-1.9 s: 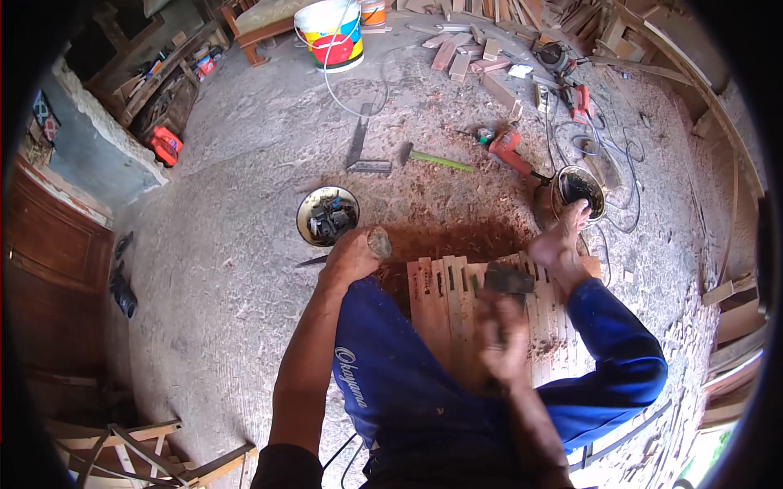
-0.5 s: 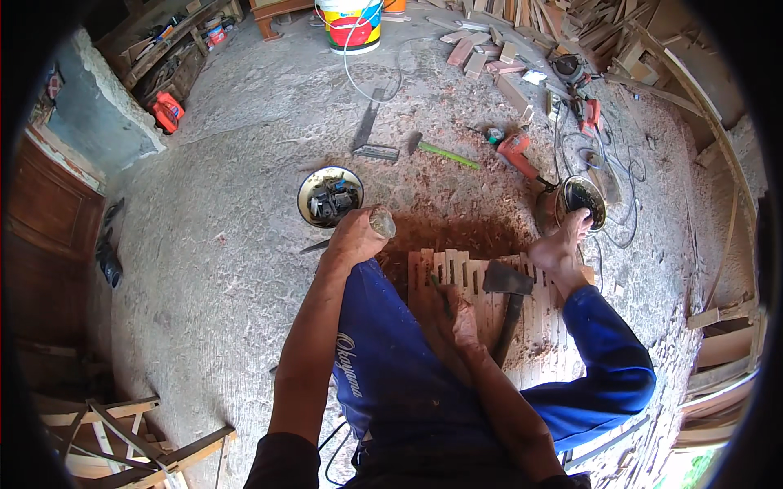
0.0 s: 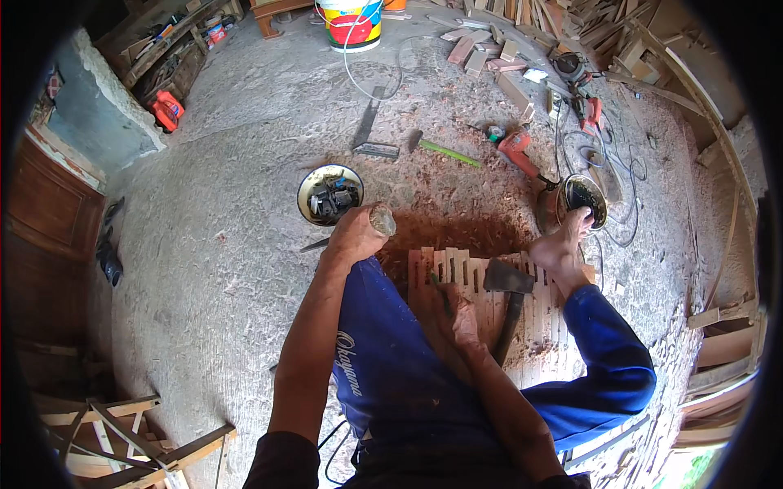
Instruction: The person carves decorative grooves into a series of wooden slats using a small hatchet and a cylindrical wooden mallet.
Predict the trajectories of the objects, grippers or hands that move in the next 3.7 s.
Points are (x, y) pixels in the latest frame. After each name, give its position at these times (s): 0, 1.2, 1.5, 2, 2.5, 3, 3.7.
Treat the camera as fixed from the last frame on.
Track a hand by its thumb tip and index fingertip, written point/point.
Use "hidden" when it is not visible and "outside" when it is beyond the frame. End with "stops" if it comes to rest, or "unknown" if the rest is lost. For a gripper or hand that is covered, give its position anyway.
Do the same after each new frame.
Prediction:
chisel with round wooden handle: (378, 222) (379, 222) (378, 222) (378, 223) (379, 220) (400, 202) (417, 219)
green carpenter pencil: (439, 287) (435, 288) (433, 290) (431, 294) (460, 283) (551, 330) (557, 339)
left hand: (388, 226)/(384, 211) (386, 225)/(384, 212) (389, 225)/(386, 211) (387, 225)/(384, 212) (387, 224)/(386, 210) (428, 193)/(419, 189) (446, 213)/(438, 222)
right hand: (439, 296)/(438, 289) (441, 292)/(443, 290) (439, 294)/(440, 291) (439, 299)/(441, 296) (459, 290)/(460, 285) (521, 340)/(529, 327) (510, 313)/(513, 306)

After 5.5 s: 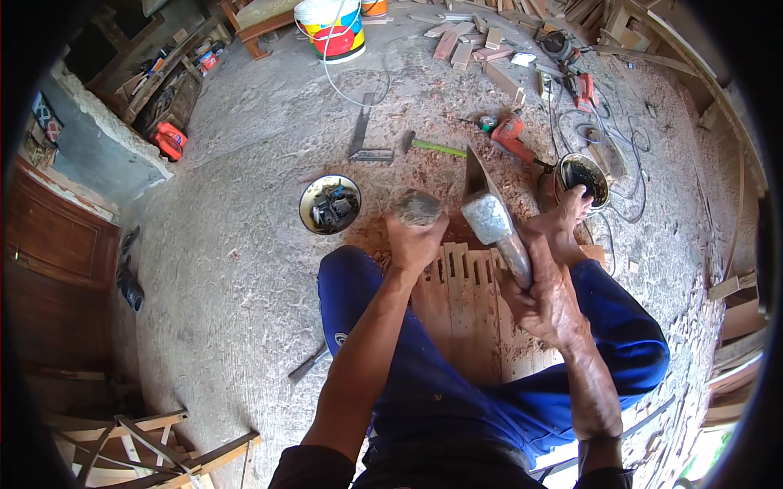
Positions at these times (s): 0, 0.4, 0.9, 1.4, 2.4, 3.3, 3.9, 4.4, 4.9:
chisel with round wooden handle: (418, 214) (409, 218) (411, 204) (411, 216) (414, 212) (416, 214) (403, 209) (415, 209) (413, 225)
small hatchet: (502, 235) (454, 184) (451, 153) (429, 174) (499, 291) (506, 316) (503, 310) (484, 197) (444, 185)
left hand: (443, 211)/(436, 209) (442, 215)/(432, 199) (438, 203)/(430, 193) (437, 202)/(433, 197) (434, 167)/(431, 173) (447, 204)/(438, 218) (438, 202)/(431, 209) (444, 208)/(436, 201) (437, 196)/(430, 191)
right hand: (515, 285)/(512, 236) (505, 254)/(483, 188) (500, 236)/(478, 160) (499, 239)/(476, 170) (490, 315)/(498, 287) (501, 320)/(502, 315) (492, 322)/(498, 311) (508, 253)/(505, 180) (498, 245)/(469, 176)

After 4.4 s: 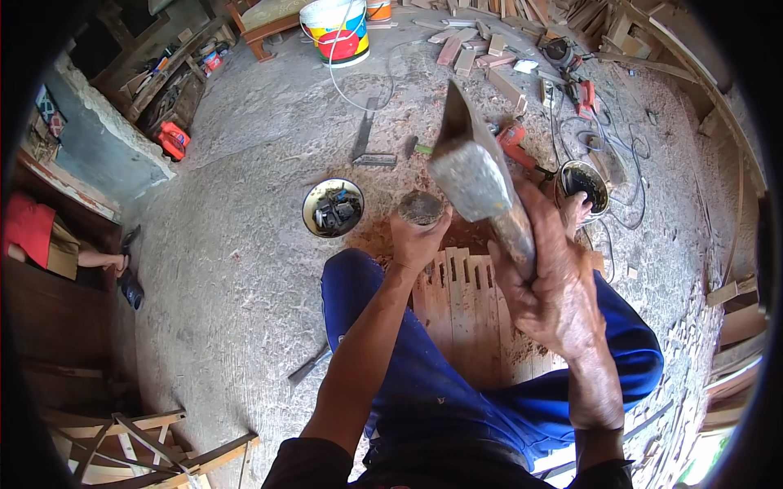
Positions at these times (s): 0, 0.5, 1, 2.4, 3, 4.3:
chisel with round wooden handle: (421, 213) (418, 228) (416, 235) (418, 195) (427, 214) (422, 211)
small hatchet: (492, 202) (453, 190) (443, 222) (488, 48) (500, 226) (512, 320)
left hand: (449, 213)/(441, 206) (442, 200)/(435, 196) (434, 213)/(425, 198) (439, 193)/(435, 195) (428, 169)/(427, 177) (451, 202)/(445, 213)
right hand: (512, 256)/(512, 186) (504, 249)/(477, 181) (496, 259)/(472, 204) (520, 150)/(503, 77) (499, 277)/(503, 228) (506, 331)/(512, 324)

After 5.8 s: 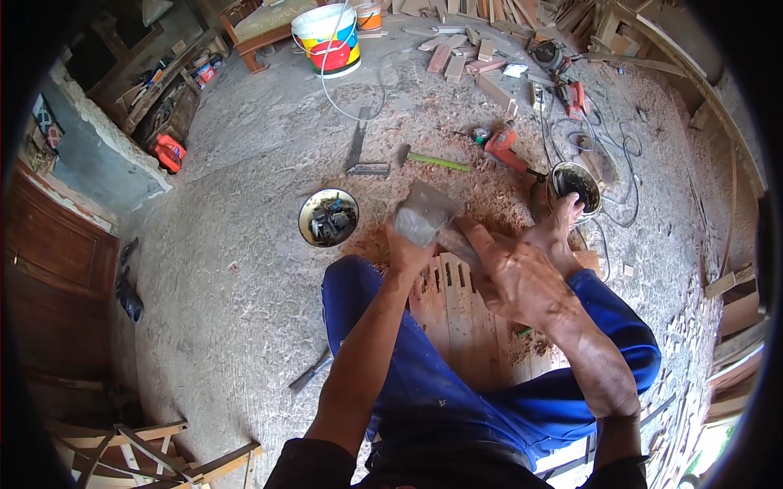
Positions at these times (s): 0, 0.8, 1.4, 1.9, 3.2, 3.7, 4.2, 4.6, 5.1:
chisel with round wooden handle: (416, 244) (410, 206) (412, 200) (436, 340) (406, 220) (406, 222) (419, 215) (410, 221) (410, 206)
small hatchet: (440, 230) (463, 57) (549, 37) (504, 254) (511, 315) (517, 304) (486, 240) (454, 187) (491, 69)
left hand: (436, 216)/(430, 206) (429, 201)/(424, 203) (433, 192)/(430, 198) (460, 322)/(451, 316) (435, 214)/(427, 219) (433, 214)/(428, 220) (443, 217)/(436, 213) (436, 220)/(427, 205) (433, 205)/(427, 203)
right hand: (487, 251)/(463, 200) (489, 155)/(470, 68) (516, 99)/(500, 25) (496, 288)/(502, 259) (505, 320)/(506, 315) (500, 320)/(506, 304) (510, 286)/(504, 227) (497, 245)/(477, 183) (489, 151)/(482, 85)

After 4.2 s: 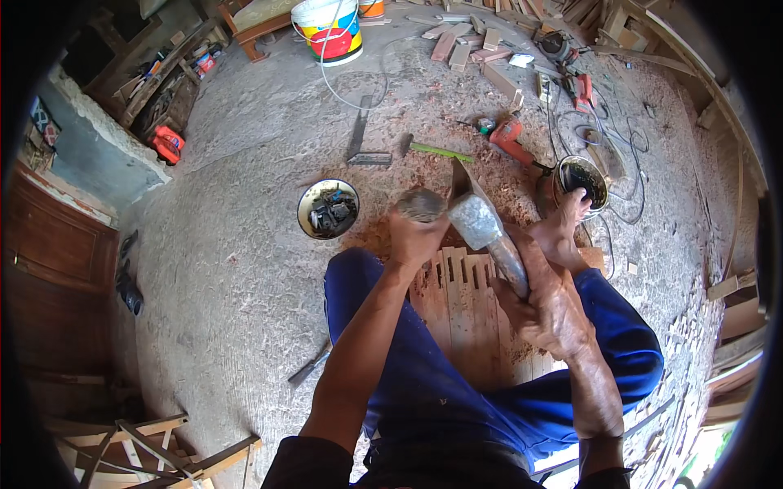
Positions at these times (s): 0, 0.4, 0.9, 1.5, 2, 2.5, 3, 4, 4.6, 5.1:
chisel with round wooden handle: (421, 209) (411, 215) (412, 199) (408, 193) (415, 188) (431, 300) (407, 263) (414, 220) (424, 213) (426, 215)
small hatchet: (492, 238) (458, 182) (503, 55) (511, 35) (504, 57) (491, 234) (502, 320) (504, 318) (504, 318) (507, 285)
left hand: (446, 211)/(439, 207) (439, 214)/(430, 198) (436, 198)/(429, 195) (431, 185)/(426, 184) (434, 187)/(431, 191) (457, 295)/(450, 293) (448, 263)/(432, 263) (444, 214)/(435, 222) (450, 208)/(442, 215) (455, 210)/(448, 216)
right hand: (515, 288)/(511, 225) (504, 246)/(484, 179) (499, 146)/(492, 73) (506, 123)/(497, 40) (513, 154)/(504, 91) (499, 276)/(501, 233) (496, 340)/(497, 326) (500, 331)/(501, 322) (499, 330)/(501, 323) (498, 315)/(512, 274)

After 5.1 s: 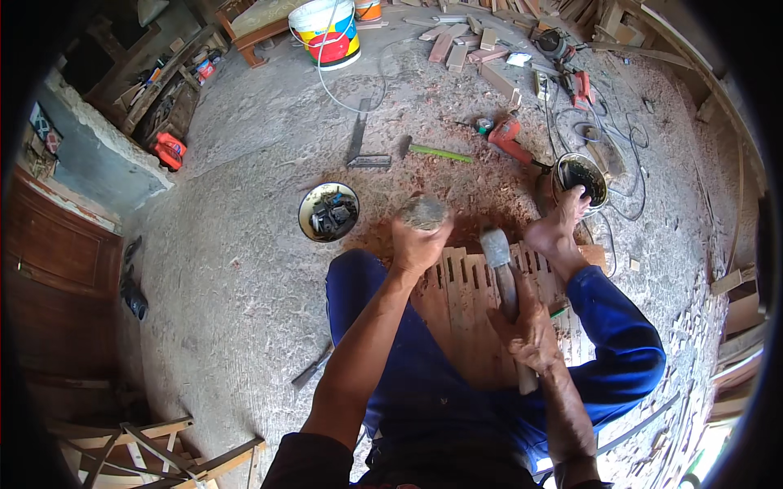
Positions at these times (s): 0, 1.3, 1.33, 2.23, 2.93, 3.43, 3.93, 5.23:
chisel with round wooden handle: (422, 215) hidden hidden (406, 240) (419, 201) (361, 223) (405, 218) (423, 210)
small hatchet: (505, 284) (453, 235) (422, 224) (446, 232) (502, 314) (507, 333) (518, 339) (524, 302)
left hand: (451, 210)/(444, 216) (436, 222)/(429, 211) (430, 213)/(423, 203) (444, 233)/(434, 226) (442, 201)/(433, 207) (404, 204)/(390, 204) (431, 206)/(425, 225) (449, 202)/(442, 213)
right hand: (497, 314)/(510, 273) (492, 272)/(466, 217) (490, 269)/(464, 205) (488, 255)/(470, 206) (492, 331)/(496, 319) (510, 336)/(505, 332) (515, 344)/(514, 343) (504, 335)/(515, 301)

